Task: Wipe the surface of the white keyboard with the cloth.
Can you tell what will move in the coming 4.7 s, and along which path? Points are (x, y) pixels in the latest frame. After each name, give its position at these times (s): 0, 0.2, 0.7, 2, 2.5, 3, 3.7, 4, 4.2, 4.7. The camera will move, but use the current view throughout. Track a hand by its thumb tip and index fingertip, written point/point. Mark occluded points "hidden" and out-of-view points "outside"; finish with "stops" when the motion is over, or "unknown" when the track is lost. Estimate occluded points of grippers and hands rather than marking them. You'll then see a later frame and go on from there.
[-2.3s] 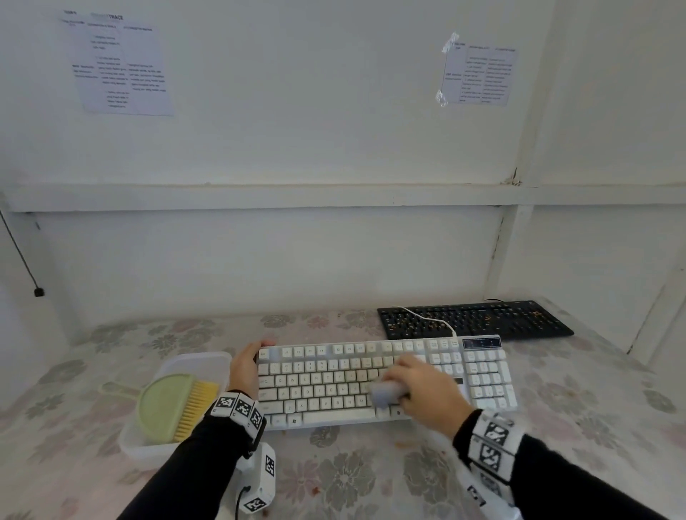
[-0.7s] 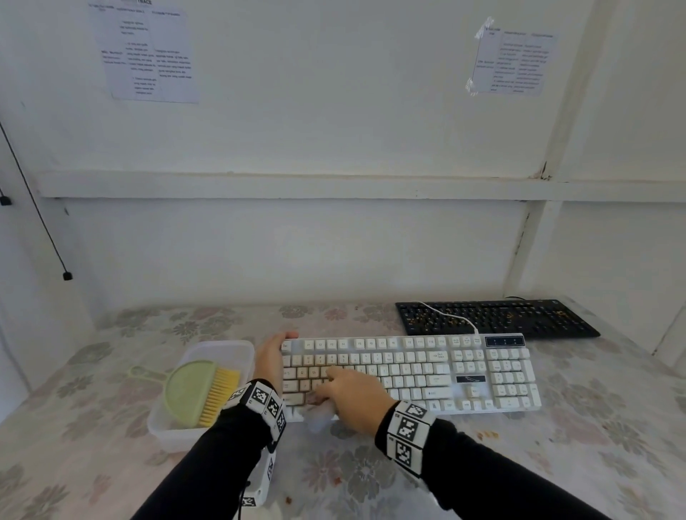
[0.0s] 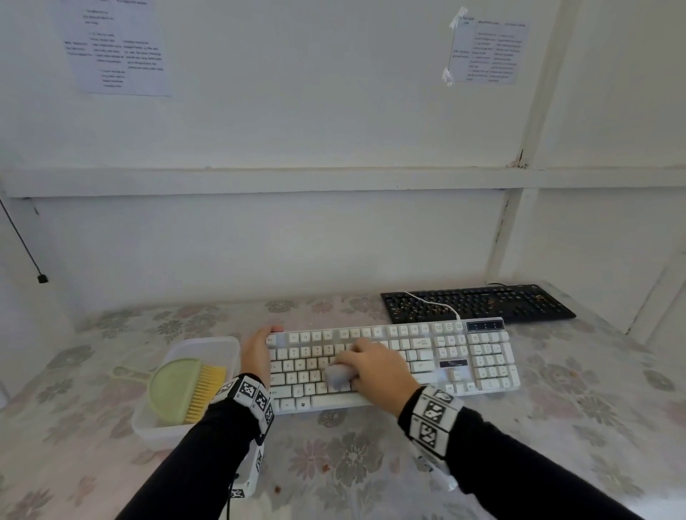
grey cloth: (339, 376) (316, 390) (449, 379) (442, 370) (469, 345) (475, 353) (452, 368) (438, 334) (439, 365) (436, 358)
right hand: (341, 374)/(332, 362) (335, 396)/(317, 373) (456, 375)/(445, 368) (448, 368)/(436, 360) (478, 346)/(467, 341) (487, 347)/(476, 342) (446, 354)/(448, 351) (436, 326)/(446, 329) (440, 366)/(441, 365) (437, 359)/(439, 356)

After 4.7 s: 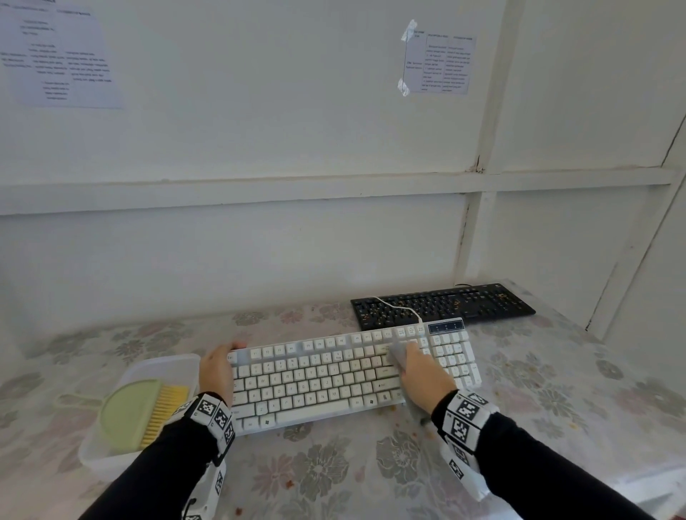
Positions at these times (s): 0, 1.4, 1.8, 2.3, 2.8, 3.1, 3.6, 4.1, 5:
grey cloth: (401, 362) (434, 379) (436, 338) (446, 362) (456, 386) (470, 372) (481, 405) (488, 409) hidden
right hand: (401, 363)/(404, 360) (432, 360)/(431, 364) (434, 319)/(436, 321) (445, 394)/(449, 397) (446, 360)/(445, 359) (458, 343)/(463, 346) (462, 377)/(469, 379) (468, 378)/(475, 381) (383, 390)/(387, 387)

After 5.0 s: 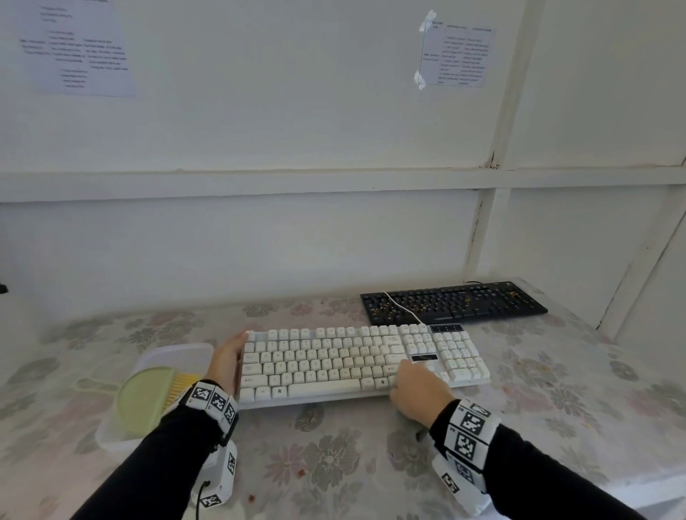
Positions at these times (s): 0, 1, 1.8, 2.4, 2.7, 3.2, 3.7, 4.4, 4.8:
grey cloth: hidden hidden (425, 382) (445, 385) hidden hidden hidden (471, 376) (487, 374)
right hand: (394, 384)/(398, 382) (304, 385)/(305, 378) (431, 375)/(428, 379) (446, 380)/(450, 376) (483, 358)/(483, 355) (476, 362)/(476, 366) (494, 365)/(496, 363) (476, 369)/(475, 373) (496, 366)/(491, 372)

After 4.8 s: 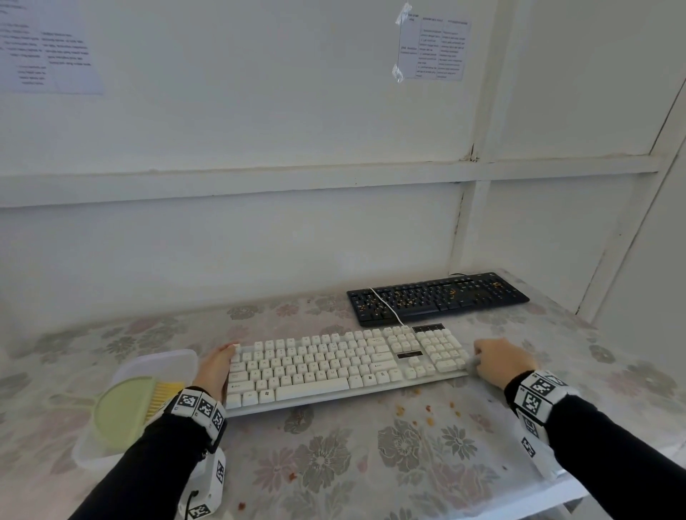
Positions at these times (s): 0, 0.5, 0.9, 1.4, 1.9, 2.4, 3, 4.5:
grey cloth: (474, 365) (475, 365) (476, 365) (472, 362) (469, 360) (440, 347) (323, 391) (231, 386)
left hand: (235, 347)/(244, 344) (238, 348)/(249, 353) (240, 350)/(255, 360) (235, 348)/(243, 342) (227, 331)/(241, 331) (230, 331)/(241, 336) (231, 333)/(241, 336) (223, 340)/(238, 341)
right hand: (482, 357)/(477, 363) (486, 352)/(481, 355) (485, 358)/(481, 367) (485, 348)/(482, 354) (455, 350)/(463, 353) (430, 327)/(437, 330) (326, 386)/(324, 390) (235, 386)/(234, 377)

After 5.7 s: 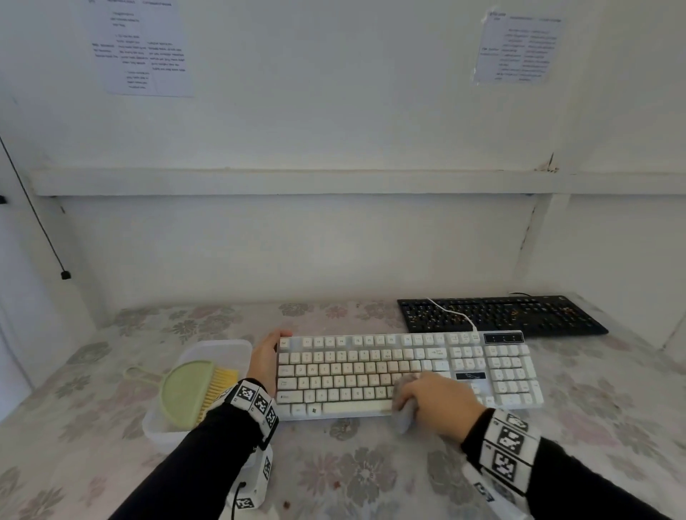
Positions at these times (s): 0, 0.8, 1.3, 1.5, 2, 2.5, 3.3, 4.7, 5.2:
grey cloth: (404, 407) (427, 407) (420, 399) (381, 386) (394, 384) (354, 371) (395, 375) (358, 372) (373, 358)
left hand: (283, 334)/(290, 343) (324, 390)/(323, 332) (308, 405)/(325, 330) (308, 405)/(325, 330) (313, 410)/(325, 331) (314, 407)/(324, 332) (313, 419)/(324, 334) (311, 412)/(320, 324) (312, 411)/(320, 327)
right hand: (407, 402)/(390, 407) (440, 393)/(424, 402) (429, 390)/(417, 394) (390, 375)/(378, 373) (399, 384)/(381, 374) (362, 370)/(346, 360) (401, 373)/(386, 361) (359, 381)/(348, 364) (376, 361)/(363, 345)

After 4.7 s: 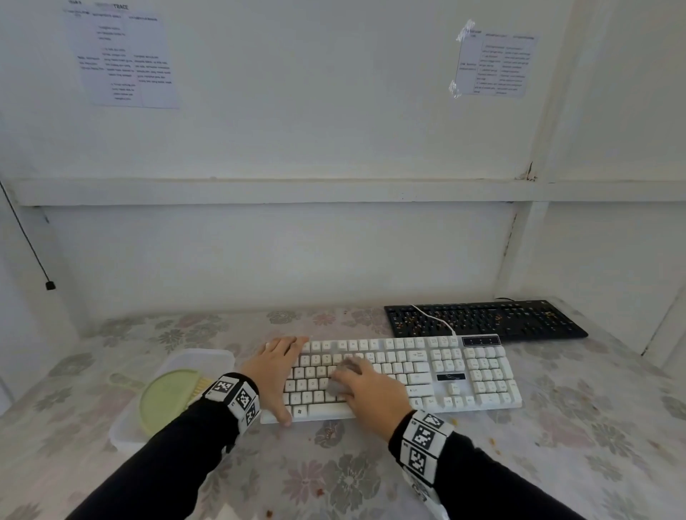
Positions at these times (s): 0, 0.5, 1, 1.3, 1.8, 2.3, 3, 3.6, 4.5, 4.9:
grey cloth: (342, 378) (356, 364) (457, 376) (395, 393) (470, 393) (454, 394) (484, 420) (509, 417) (495, 361) (435, 344)
right hand: (343, 388)/(333, 371) (359, 367)/(347, 352) (469, 373)/(448, 364) (401, 388)/(384, 380) (482, 389)/(458, 381) (460, 390)/(444, 389) (478, 405)/(468, 411) (507, 411)/(496, 409) (505, 360)/(493, 351) (430, 336)/(429, 330)

